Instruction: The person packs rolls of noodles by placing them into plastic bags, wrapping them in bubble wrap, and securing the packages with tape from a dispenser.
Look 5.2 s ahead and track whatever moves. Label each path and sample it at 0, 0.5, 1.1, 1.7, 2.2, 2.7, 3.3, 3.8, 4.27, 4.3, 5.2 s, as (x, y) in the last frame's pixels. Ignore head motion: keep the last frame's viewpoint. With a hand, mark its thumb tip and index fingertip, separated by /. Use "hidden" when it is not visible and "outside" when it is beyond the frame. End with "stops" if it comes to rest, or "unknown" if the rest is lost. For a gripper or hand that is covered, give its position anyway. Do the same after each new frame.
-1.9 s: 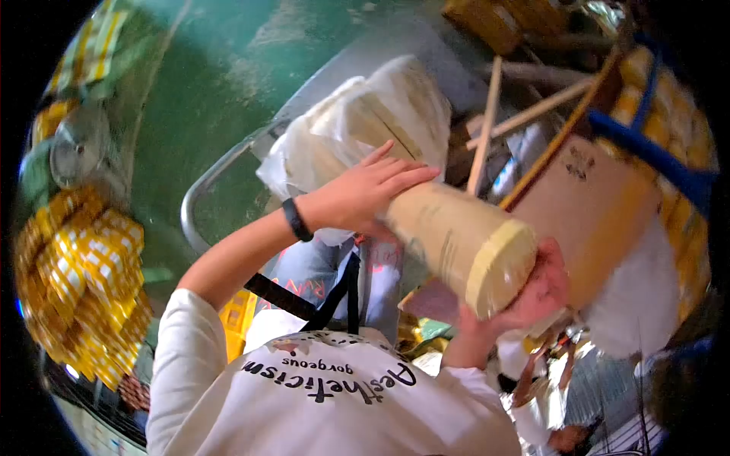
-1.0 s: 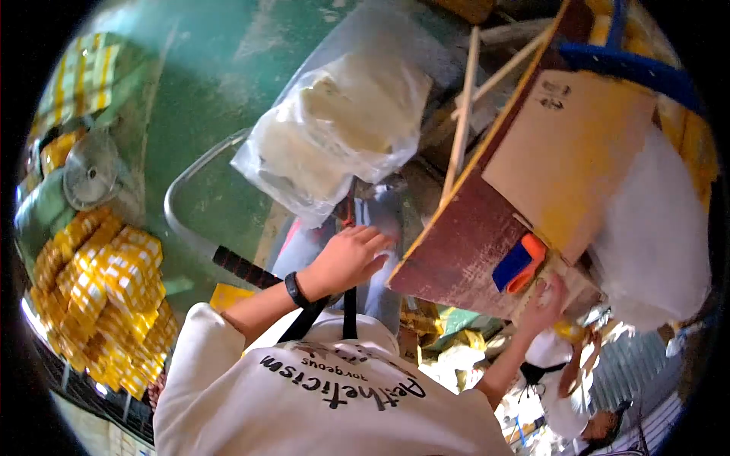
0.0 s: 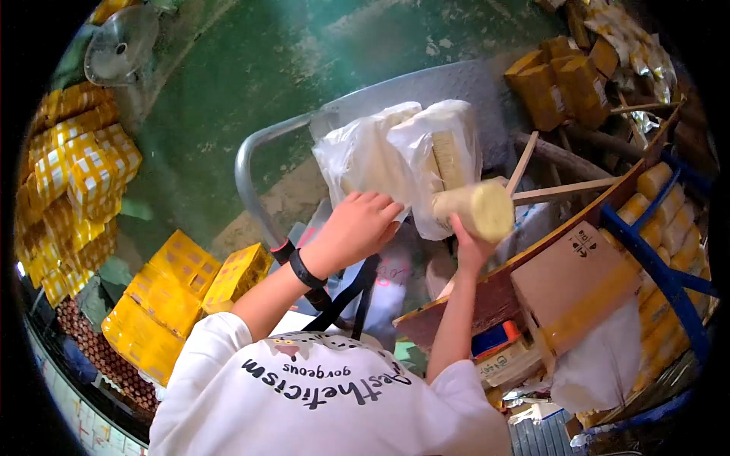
paper-wrapped noodle roll: (473, 209) (470, 387) (482, 376) (486, 368) (500, 358) stops
paper-wrapped noodle roll: hidden hidden hidden hidden hidden (444, 167) (459, 174) (458, 169) (461, 171) (460, 170) (398, 369)
orange and blue tape dispenser: (494, 340) (494, 340) (494, 340) (492, 332) (492, 326) stops
left hand: (393, 226)/(401, 211) (403, 264)/(407, 249) (357, 296)/(360, 291) (470, 356)/(481, 352) (474, 360)/(486, 354) (458, 360)/(468, 351) (429, 301)/(430, 290) (425, 300)/(424, 294) (433, 302)/(432, 295) (433, 302)/(432, 294) (384, 308)/(414, 301)
right hand: (452, 217)/(494, 201) (479, 394)/(505, 384) (507, 356)/(519, 356) (488, 358)/(513, 364) (512, 354)/(519, 352) (436, 174)/(435, 166) (429, 131)/(431, 124) (438, 128)/(440, 123) (443, 130)/(444, 122) (442, 130)/(443, 121) (388, 408)/(431, 397)

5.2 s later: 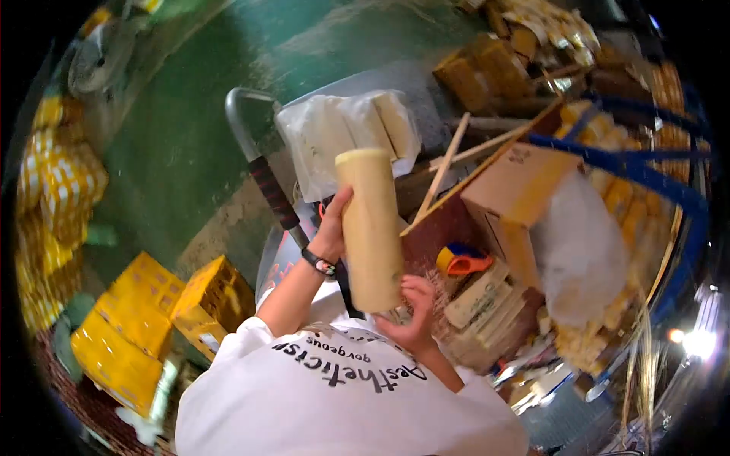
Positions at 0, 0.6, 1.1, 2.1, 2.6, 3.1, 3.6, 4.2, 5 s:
paper-wrapped noodle roll: (371, 230) (498, 326) (503, 302) (503, 302) (503, 302) hidden hidden hidden hidden
paper-wrapped noodle roll: hidden hidden (404, 124) (369, 123) (438, 253) (508, 311) (507, 304) hidden hidden
left hand: (347, 187)/(373, 190) (459, 338)/(459, 334) (376, 247)/(376, 242) (344, 227)/(347, 224) (448, 246)/(419, 205) (493, 337)/(499, 298) (493, 322)/(503, 299) (379, 148)/(375, 143) (386, 131)/(380, 118)
right hand: (374, 319)/(415, 282) (487, 325)/(517, 329) (394, 152)/(397, 145) (381, 121)/(371, 128) (427, 324)/(443, 288) (474, 337)/(502, 338) (489, 324)/(507, 321) (367, 140)/(379, 131) (382, 128)/(376, 137)

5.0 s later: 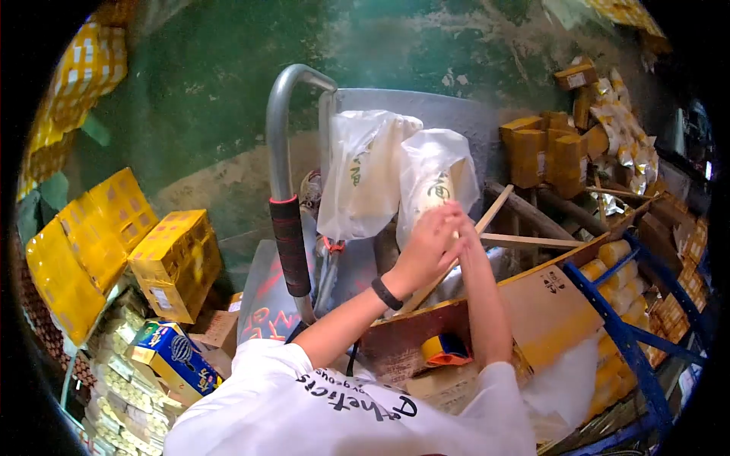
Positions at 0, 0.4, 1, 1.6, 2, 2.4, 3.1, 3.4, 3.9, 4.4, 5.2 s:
paper-wrapped noodle roll: (435, 194) (418, 275) (409, 277) (399, 299) (423, 394) (424, 379) hidden hidden hidden hidden hidden
paper-wrapped noodle roll: hidden hidden (440, 193) (468, 277) (443, 404) (450, 384) hidden hidden hidden hidden hidden
paper-wrapped noodle roll: hidden hidden hidden hidden hidden hidden hidden hidden (438, 196) (444, 280) (382, 260)
left hand: (461, 238)/(464, 218) (405, 287)/(409, 237) (383, 324)/(397, 239) (396, 320)/(394, 257) (429, 411)/(433, 364) (413, 396)/(430, 374) (367, 259)/(372, 247) (388, 249)/(393, 244) (390, 251)/(394, 247) (434, 291)/(431, 231) (370, 270)/(373, 253)
right hand: (446, 201)/(432, 204) (469, 285)/(460, 285) (432, 176)/(443, 175) (472, 308)/(465, 272) (421, 412)/(451, 405) (426, 392)/(441, 390) (426, 179)/(433, 178) (424, 174)/(432, 173) (428, 175)/(423, 178) (449, 350)/(446, 310) (439, 166)/(443, 166)

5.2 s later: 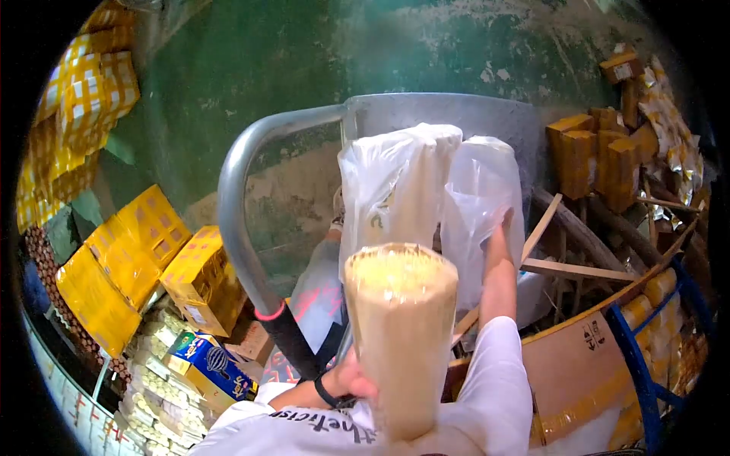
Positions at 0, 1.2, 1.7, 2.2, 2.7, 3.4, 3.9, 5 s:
paper-wrapped noodle roll: hidden (440, 387) (440, 387) (443, 404) (459, 449) (481, 429) stops
paper-wrapped noodle roll: hidden hidden (447, 429) (449, 427) outside (481, 435) stops
paper-wrapped noodle roll: (401, 336) outside (475, 438) stops
paper-wrapped noodle roll: hidden outside (483, 434) (482, 441) stops
white plastic bag of noodle rolls: (484, 205) (484, 205) (484, 205) (484, 205) (484, 205) (484, 205) (484, 205) (561, 449)
left hand: (379, 373)/(393, 328) outside (460, 455)/(479, 451) (433, 444)/(448, 429) outside (441, 435)/(445, 425) (395, 425)/(398, 413) outside
right hand: (482, 187)/(487, 185) outside (472, 437)/(483, 438) (416, 436)/(444, 430) outside outside (408, 444)/(424, 431) unknown

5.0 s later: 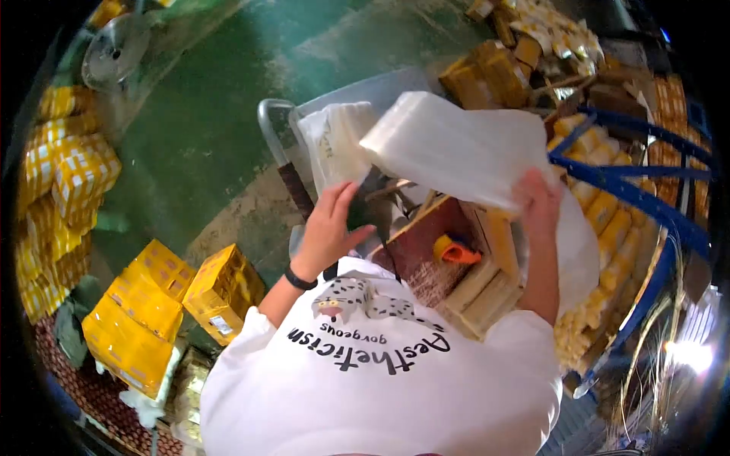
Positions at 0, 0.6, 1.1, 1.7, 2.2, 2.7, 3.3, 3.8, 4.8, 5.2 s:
paper-wrapped noodle roll: (491, 298) (491, 298) (491, 298) (491, 298) (491, 298) (491, 298) (491, 298) (491, 298) (494, 302) (472, 277)
paper-wrapped noodle roll: (498, 310) (498, 310) (498, 310) (498, 310) (498, 310) (498, 310) (498, 310) (498, 310) (498, 310) (485, 295)
paper-wrapped noodle roll: (500, 326) (500, 326) (500, 326) (500, 326) (500, 326) (500, 326) (500, 326) (500, 326) (500, 326) (488, 314)
orange and blue tape dispenser: (455, 250) hidden hidden (457, 337) (462, 336) (456, 329) stops
white plastic bag of noodle rolls: (456, 150) (516, 357) (453, 279) (494, 327) (447, 284) (458, 289) (442, 266) (457, 256) (453, 262) (453, 262)
left hand: (367, 224)/(356, 185) (462, 349)/(465, 333) (399, 374)/(402, 349) (455, 371)/(467, 341) (435, 305)/(434, 290) (440, 309)/(444, 306) (430, 292)/(423, 264) (450, 280)/(445, 251) (485, 320)/(482, 300) (479, 284)/(476, 264)
right hand: (532, 169)/(525, 179) (600, 376)/(601, 371) (466, 279)/(475, 273) (455, 343)/(469, 336) (459, 341)/(474, 336) (464, 350)/(478, 346) (444, 284)/(456, 275) (471, 268)/(477, 260) (506, 349)/(508, 349) (509, 319)/(517, 321)

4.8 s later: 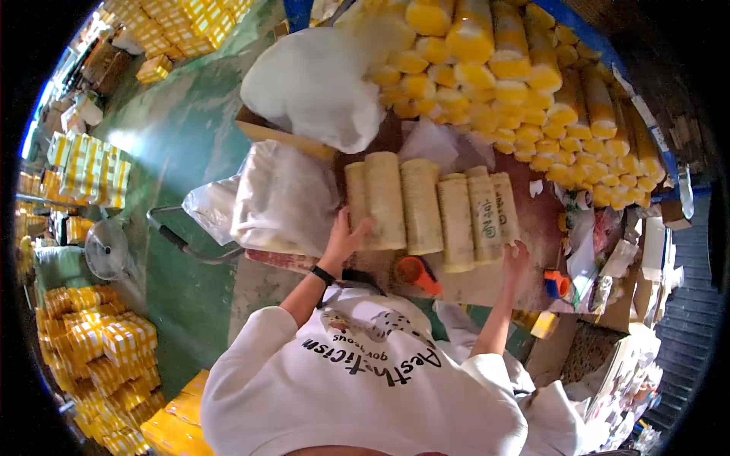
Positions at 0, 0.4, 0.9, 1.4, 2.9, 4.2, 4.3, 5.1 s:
paper-wrapped noodle roll: (386, 201) (376, 207) (425, 211) (466, 193) (482, 196) stops
paper-wrapped noodle roll: (422, 206) (414, 211) (459, 217) (493, 203) (505, 211) stops
paper-wrapped noodle roll: (456, 223) (450, 228) (485, 238) (511, 225) (524, 234) stops
paper-wrapped noodle roll: (486, 218) (482, 222) (511, 237) (540, 217) (543, 238) stops
bubble wrap sheet: (443, 146) (443, 146) (443, 146) (499, 152) (429, 199) (389, 236) (395, 233) (403, 263)
left hand: (366, 222)/(351, 207) (371, 203)/(359, 190) (434, 189)/(414, 172) (472, 185)/(456, 166) (400, 223)/(402, 222) (359, 256)/(356, 238) (354, 251)/(350, 232) (304, 280)/(304, 280)
right hand: (508, 244)/(515, 243) (498, 213)/(517, 208) (534, 243)/(535, 245) (499, 152)/(508, 151) (440, 207)/(454, 190) (371, 229)/(370, 207) (373, 249)/(367, 230) (321, 222)/(319, 228)

